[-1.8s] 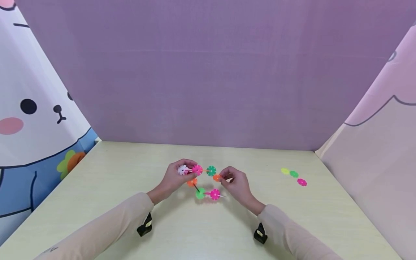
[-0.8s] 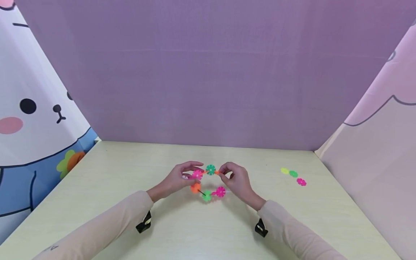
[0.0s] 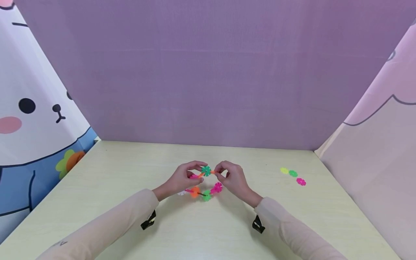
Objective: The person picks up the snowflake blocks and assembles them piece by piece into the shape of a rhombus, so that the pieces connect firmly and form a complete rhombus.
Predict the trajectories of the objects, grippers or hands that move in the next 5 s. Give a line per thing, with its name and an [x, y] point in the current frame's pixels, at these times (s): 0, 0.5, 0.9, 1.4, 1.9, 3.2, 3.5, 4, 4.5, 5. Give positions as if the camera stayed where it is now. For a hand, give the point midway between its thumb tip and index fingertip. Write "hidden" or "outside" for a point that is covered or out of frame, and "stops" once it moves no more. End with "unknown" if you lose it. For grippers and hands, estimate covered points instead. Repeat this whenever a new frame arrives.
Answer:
right hand: [214, 173] [213, 174] [212, 174] [210, 175] [210, 172] [208, 173] [207, 174] [223, 172] [251, 169] [271, 166]

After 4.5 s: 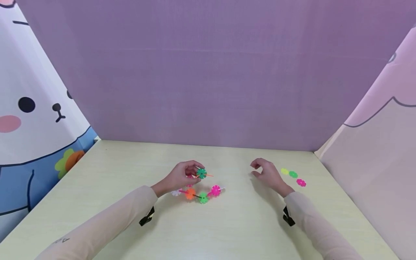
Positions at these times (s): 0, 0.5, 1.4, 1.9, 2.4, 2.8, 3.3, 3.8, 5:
yellow snowflake block: [285, 171] [285, 171] [285, 171] [285, 171] [285, 173] [279, 169] [261, 172] [238, 176] [217, 175]
right hand: [251, 170] [271, 167] [282, 172] [284, 172] [287, 172] [280, 167] [262, 170] [239, 175] [218, 173]

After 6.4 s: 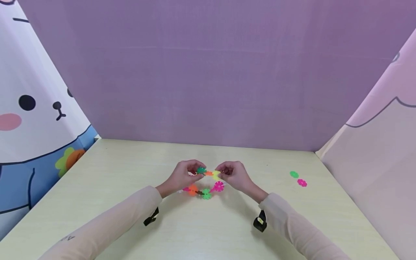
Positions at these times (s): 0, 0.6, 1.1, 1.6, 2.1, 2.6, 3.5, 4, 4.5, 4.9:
light green snowflake block: [294, 174] [294, 174] [294, 174] [294, 174] [294, 174] [294, 174] [294, 174] [296, 174] [295, 173] [284, 169]
right hand: [216, 174] [214, 175] [213, 175] [231, 172] [263, 171] [286, 173] [292, 175] [296, 175] [296, 172] [286, 168]

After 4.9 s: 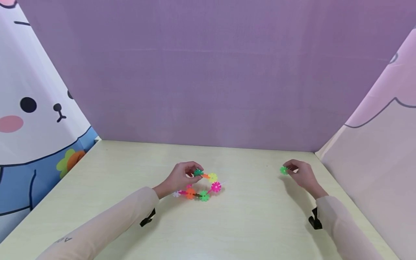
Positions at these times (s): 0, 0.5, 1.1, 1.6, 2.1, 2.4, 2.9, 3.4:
light green snowflake block: [284, 170] [262, 172] [235, 174] [224, 176] [222, 177] [221, 176] stops
right hand: [286, 169] [262, 172] [236, 174] [225, 177] [222, 177] stops

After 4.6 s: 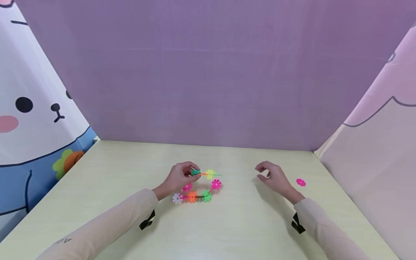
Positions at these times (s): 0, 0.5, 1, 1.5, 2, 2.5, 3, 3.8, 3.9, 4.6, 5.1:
pink snowflake block: [301, 182] [301, 182] [301, 181] [301, 182] [301, 182] [300, 181] [279, 176] [241, 174] [238, 174] [225, 173] [223, 171]
right hand: [256, 173] [285, 175] [298, 182] [299, 184] [299, 183] [297, 180] [280, 176] [242, 173] [239, 173] [224, 170] [222, 170]

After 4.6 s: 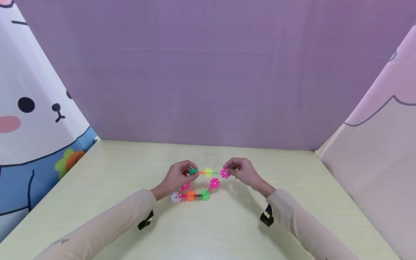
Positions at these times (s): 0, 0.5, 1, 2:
left hand: [196, 174] [197, 173] [199, 172] [208, 171]

